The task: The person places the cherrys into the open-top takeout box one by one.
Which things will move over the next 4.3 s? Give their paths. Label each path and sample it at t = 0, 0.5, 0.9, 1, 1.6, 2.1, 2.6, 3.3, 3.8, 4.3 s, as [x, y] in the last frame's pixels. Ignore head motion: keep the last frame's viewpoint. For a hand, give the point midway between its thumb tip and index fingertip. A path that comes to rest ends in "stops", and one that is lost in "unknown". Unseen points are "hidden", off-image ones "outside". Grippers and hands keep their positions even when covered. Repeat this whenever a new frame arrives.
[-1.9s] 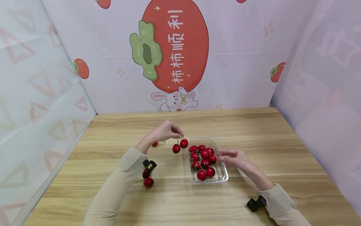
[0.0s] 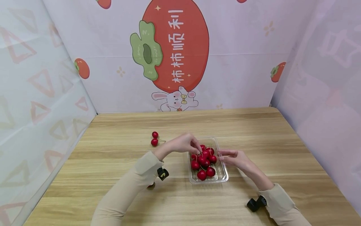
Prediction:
pair of red cherries: [199, 163] [199, 166] [199, 169] [199, 170] stops
left hand: [200, 154] [199, 158] [199, 160] [199, 160] [199, 160] [196, 154] [190, 148] [177, 143] [170, 142] [166, 141]

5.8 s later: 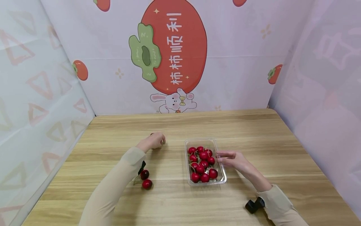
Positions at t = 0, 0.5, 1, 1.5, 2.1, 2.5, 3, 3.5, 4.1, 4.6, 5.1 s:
pair of red cherries: hidden hidden hidden [155, 143] [161, 142] [168, 144] [174, 144] [177, 143] [184, 143] [189, 146] [194, 150]
left hand: [162, 145] [162, 145] [161, 142] [162, 138] [165, 135] [169, 136] [174, 136] [177, 135] [183, 134] [189, 137] [194, 140]

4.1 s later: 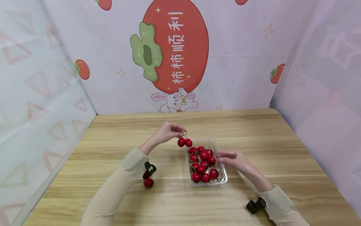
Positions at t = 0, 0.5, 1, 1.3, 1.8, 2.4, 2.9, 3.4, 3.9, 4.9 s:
pair of red cherries: [185, 143] [190, 145] [195, 149] [197, 152] [200, 156] [200, 159] [201, 159] [203, 161] stops
left hand: [184, 134] [191, 136] [195, 140] [197, 142] [199, 146] [200, 149] [200, 151] [201, 152] [201, 152] [190, 152]

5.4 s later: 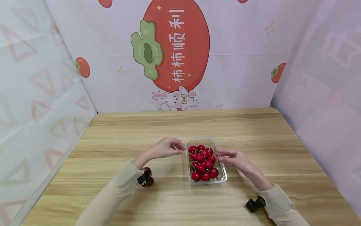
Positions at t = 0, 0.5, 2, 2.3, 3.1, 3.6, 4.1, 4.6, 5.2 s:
left hand: [184, 152] [175, 154] [140, 167] [138, 172] [138, 179] [140, 181] [139, 181] [139, 181] [140, 176]

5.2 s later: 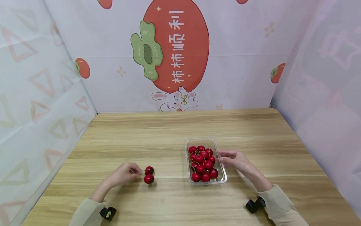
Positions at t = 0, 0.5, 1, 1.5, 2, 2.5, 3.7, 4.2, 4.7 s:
pair of dark red cherries: [149, 175] [154, 168] [160, 162] [165, 158] [174, 152] [182, 149] [197, 149] [200, 153] [202, 154]
left hand: [140, 177] [144, 170] [150, 164] [156, 159] [165, 152] [174, 149] [190, 147] [193, 150] [194, 152]

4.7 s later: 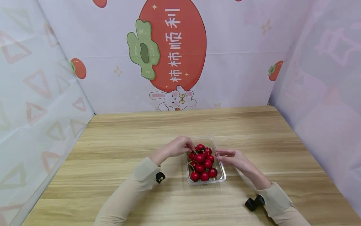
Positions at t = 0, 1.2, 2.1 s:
left hand: [193, 152] [194, 153] [176, 151]

